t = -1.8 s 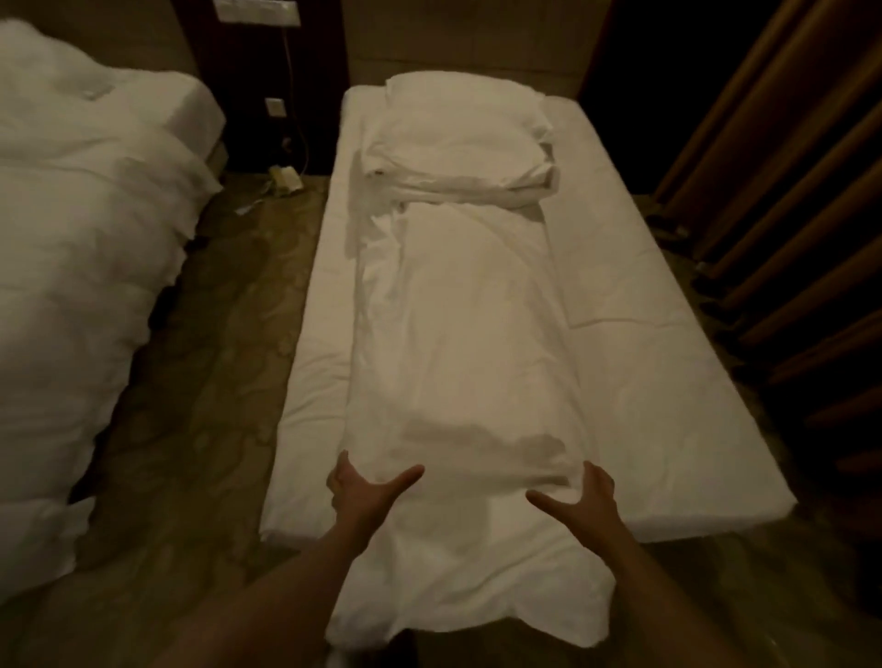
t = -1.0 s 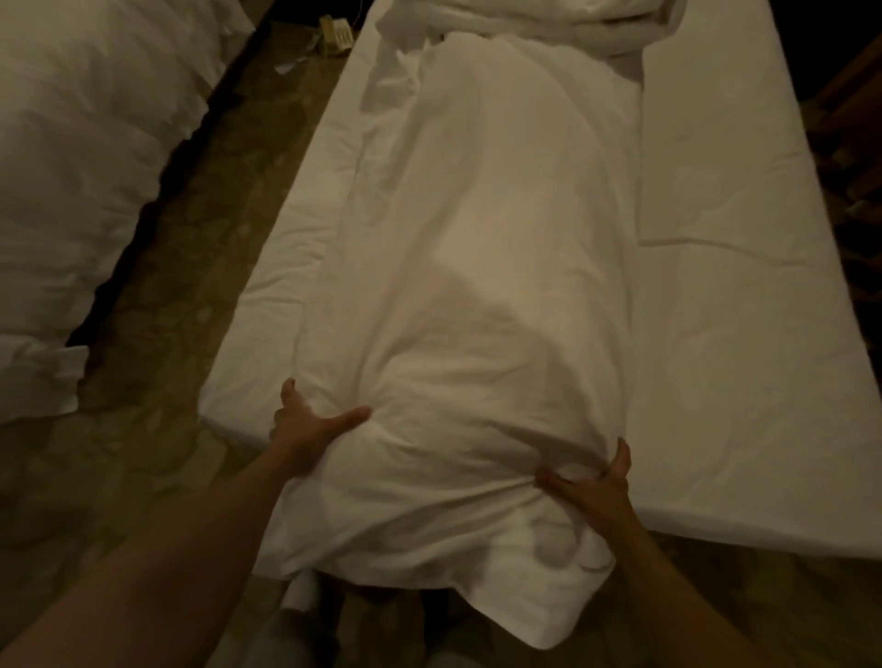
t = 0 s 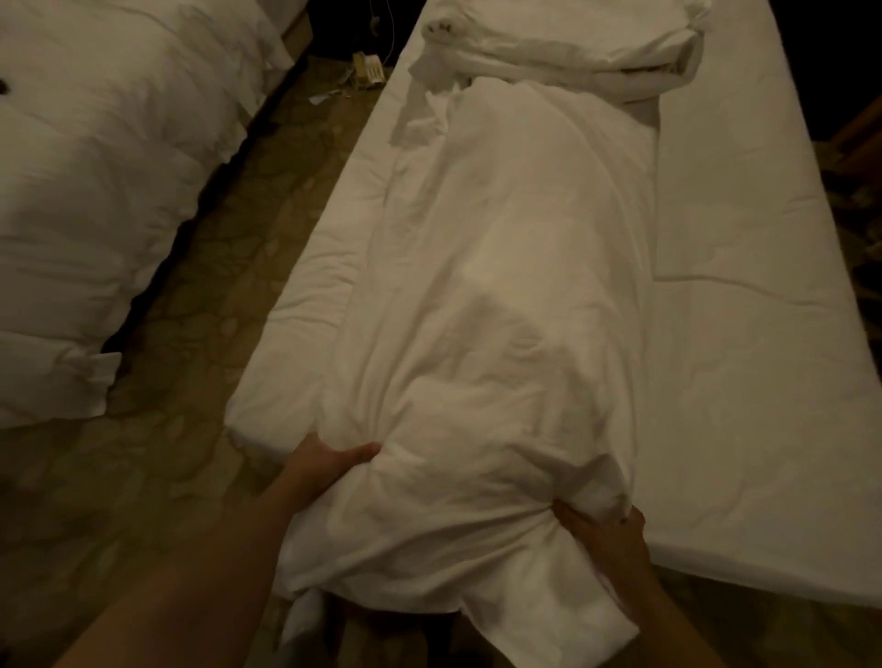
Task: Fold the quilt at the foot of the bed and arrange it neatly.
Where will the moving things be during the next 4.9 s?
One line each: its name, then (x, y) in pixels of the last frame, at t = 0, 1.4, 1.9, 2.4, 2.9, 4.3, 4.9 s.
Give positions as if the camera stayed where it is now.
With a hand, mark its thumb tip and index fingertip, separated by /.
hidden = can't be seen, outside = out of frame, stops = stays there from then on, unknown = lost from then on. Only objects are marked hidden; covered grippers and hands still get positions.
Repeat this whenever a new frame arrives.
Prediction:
white quilt: (499, 296) (558, 150) (564, 123) (555, 112) (553, 61) (538, 76) (529, 49)
left hand: (383, 442)/(328, 431) outside outside/(369, 0) outside outside outside outside
right hand: (551, 495)/(620, 500) outside outside/(840, 70) outside/(762, 0) outside (579, 8)/outside outside

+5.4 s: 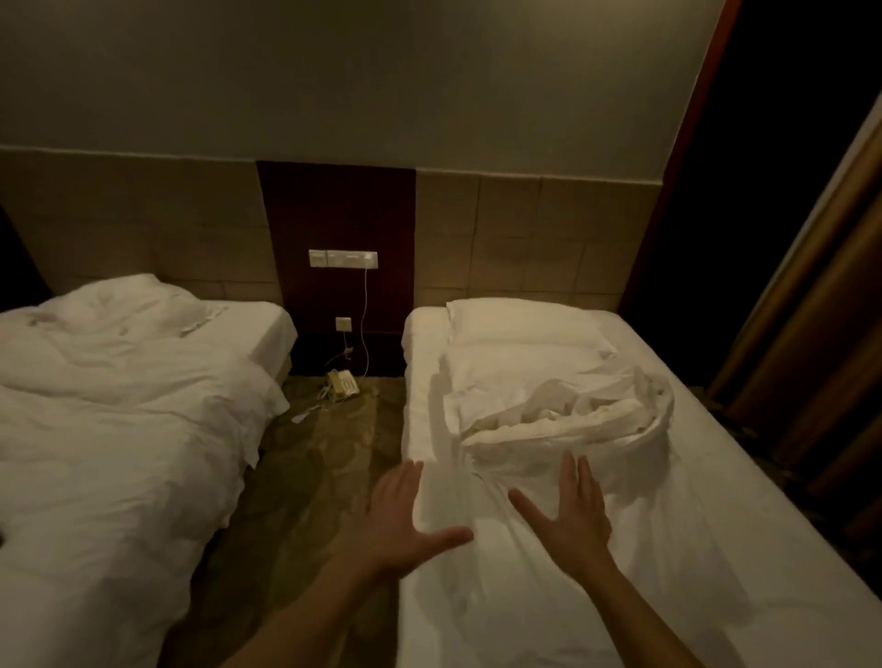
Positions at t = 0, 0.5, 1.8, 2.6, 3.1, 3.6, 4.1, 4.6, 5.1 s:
white quilt: (558, 461) (558, 461) (550, 437) (557, 418) (551, 424) (548, 413) (539, 397) (543, 412) (538, 401)
left hand: (473, 531)/(418, 457) (471, 469)/(439, 412) (599, 421)/(634, 389) (592, 389)/(625, 398) (576, 395)/(565, 392) (577, 377)/(565, 368) (559, 356)/(556, 365) (534, 360)/(539, 380) (556, 346)/(553, 354)
right hand: (521, 489)/(574, 450) (494, 451)/(568, 443) (556, 386)/(602, 445) (555, 369)/(566, 409) (533, 376)/(541, 418) (524, 388)/(538, 421) (502, 360)/(499, 382) (480, 365)/(491, 391) (469, 364)/(483, 408)

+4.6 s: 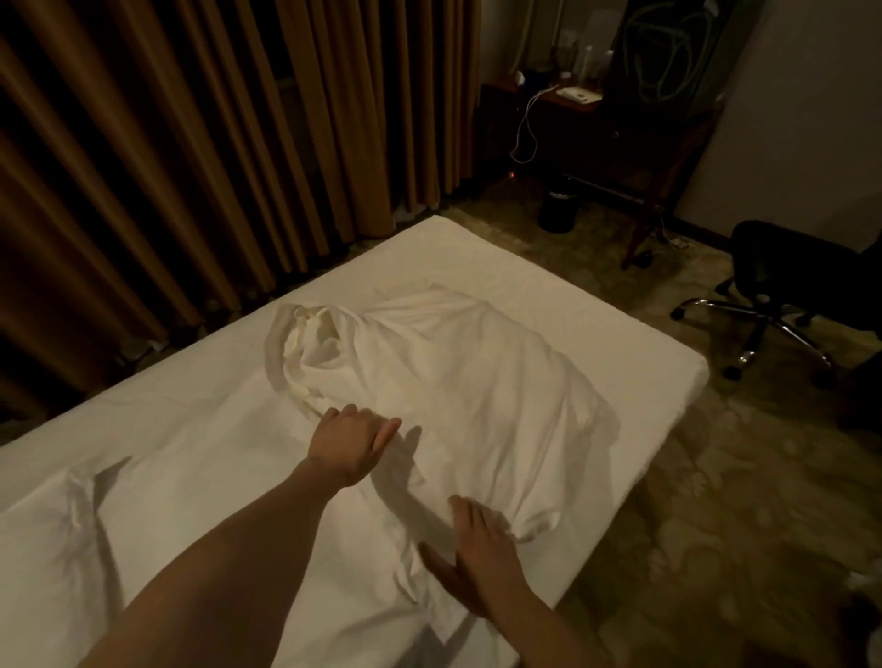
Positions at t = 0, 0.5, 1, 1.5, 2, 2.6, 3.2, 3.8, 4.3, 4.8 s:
white quilt: (372, 455) (362, 460) (387, 465) (384, 462) (387, 469) (420, 392) (427, 396) (499, 356) (503, 372) (470, 358)
left hand: (396, 419)/(382, 434) (387, 368)/(364, 396) (508, 452)/(480, 446) (503, 455)/(470, 452) (443, 381)/(405, 369) (409, 303)/(338, 305) (418, 336)/(356, 388) (510, 343)/(477, 409) (543, 382)/(546, 467) (531, 366)/(562, 447)
right hand: (421, 542)/(450, 493) (477, 526)/(500, 472) (496, 569)/(522, 515) (468, 591)/(498, 524) (462, 471)/(484, 393) (461, 338)/(440, 302) (459, 332)/(421, 323) (528, 295)/(470, 291) (524, 295)/(463, 301) (466, 302)/(404, 308)

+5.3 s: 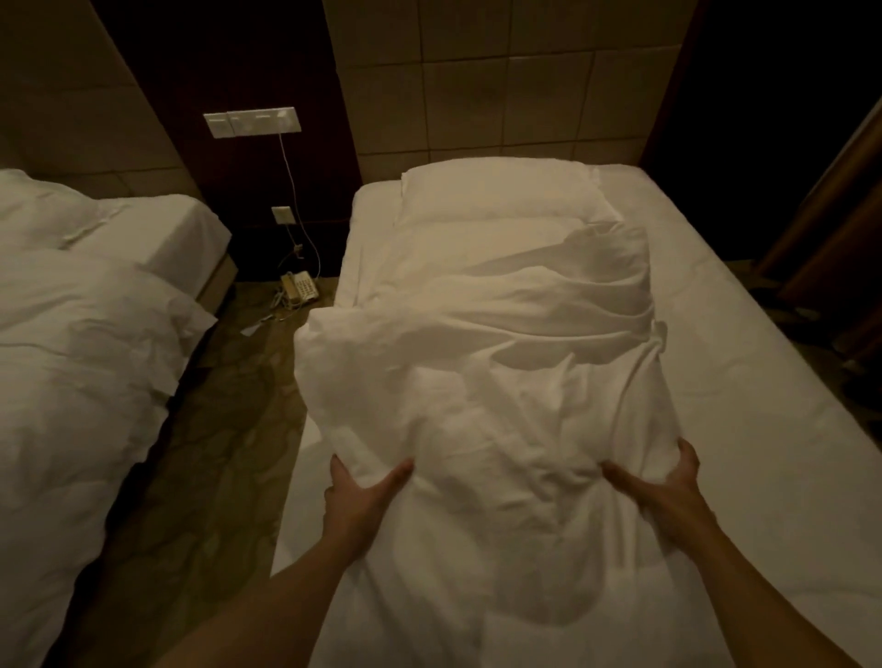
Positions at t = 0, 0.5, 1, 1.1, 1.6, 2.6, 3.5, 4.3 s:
white quilt: (496, 406) (507, 410) (537, 448) (527, 454) (522, 440) (478, 406) (469, 368) (459, 263)
left hand: (412, 457)/(343, 448) (389, 455)/(345, 460) (397, 542)/(345, 545) (384, 553)/(329, 561) (395, 418)/(342, 373) (488, 502)/(484, 392) (440, 363)/(437, 350) (439, 208)/(423, 230)
right hand: (599, 466)/(669, 438) (662, 485)/(703, 491) (730, 623)/(766, 623) (722, 619)/(762, 617) (716, 535)/(824, 503) (535, 432)/(594, 385) (471, 393)/(530, 390) (445, 212)/(471, 222)

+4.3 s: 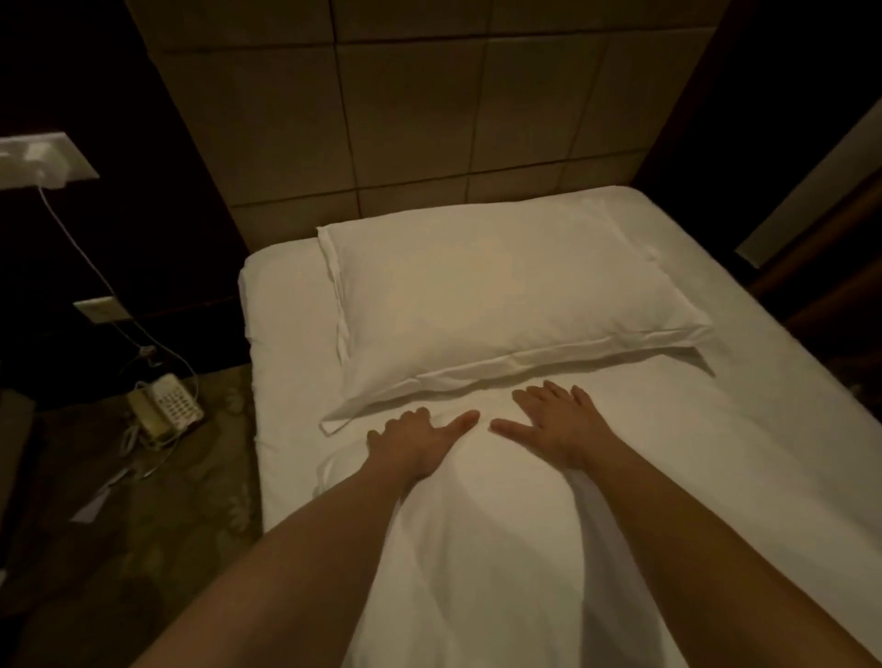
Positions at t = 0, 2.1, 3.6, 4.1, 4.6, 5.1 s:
white quilt: (551, 537) hidden hidden hidden hidden outside

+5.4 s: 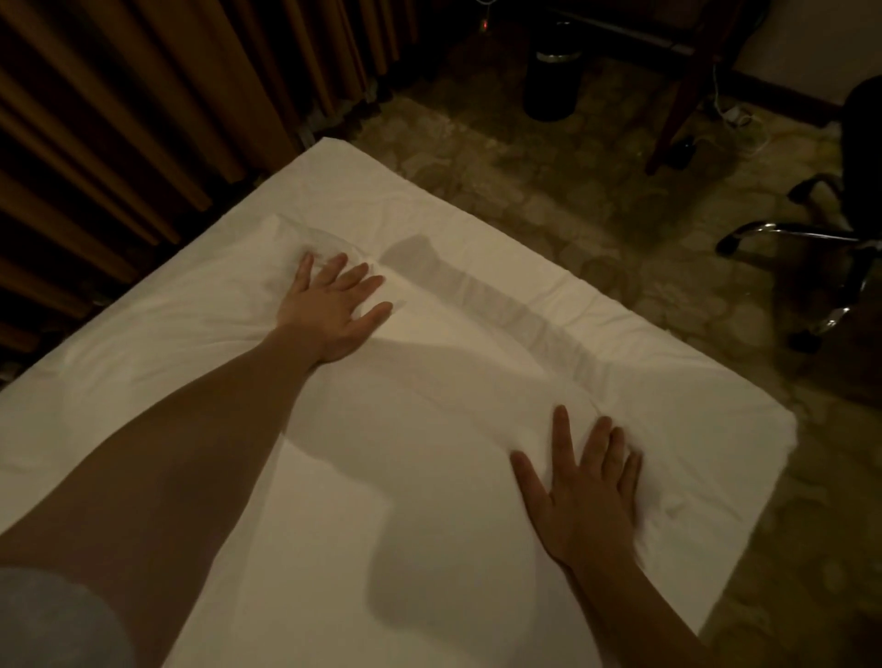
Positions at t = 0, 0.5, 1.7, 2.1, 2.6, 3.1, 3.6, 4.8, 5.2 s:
white quilt: (351, 448) (321, 477) (244, 615) (270, 492) (310, 464) (325, 452) (335, 450) outside outside
left hand: (388, 303)/(379, 273) (347, 328)/(353, 280) outside (59, 560)/(73, 622) (178, 609)/(130, 643) (232, 556)/(152, 645) (251, 556)/(195, 625) outside outside
right hand: (520, 456)/(565, 410) (286, 428)/(359, 367) (295, 557)/(381, 437) (322, 402)/(425, 307) (387, 385)/(434, 302) (382, 385)/(430, 304) (389, 384)/(431, 316) outside outside

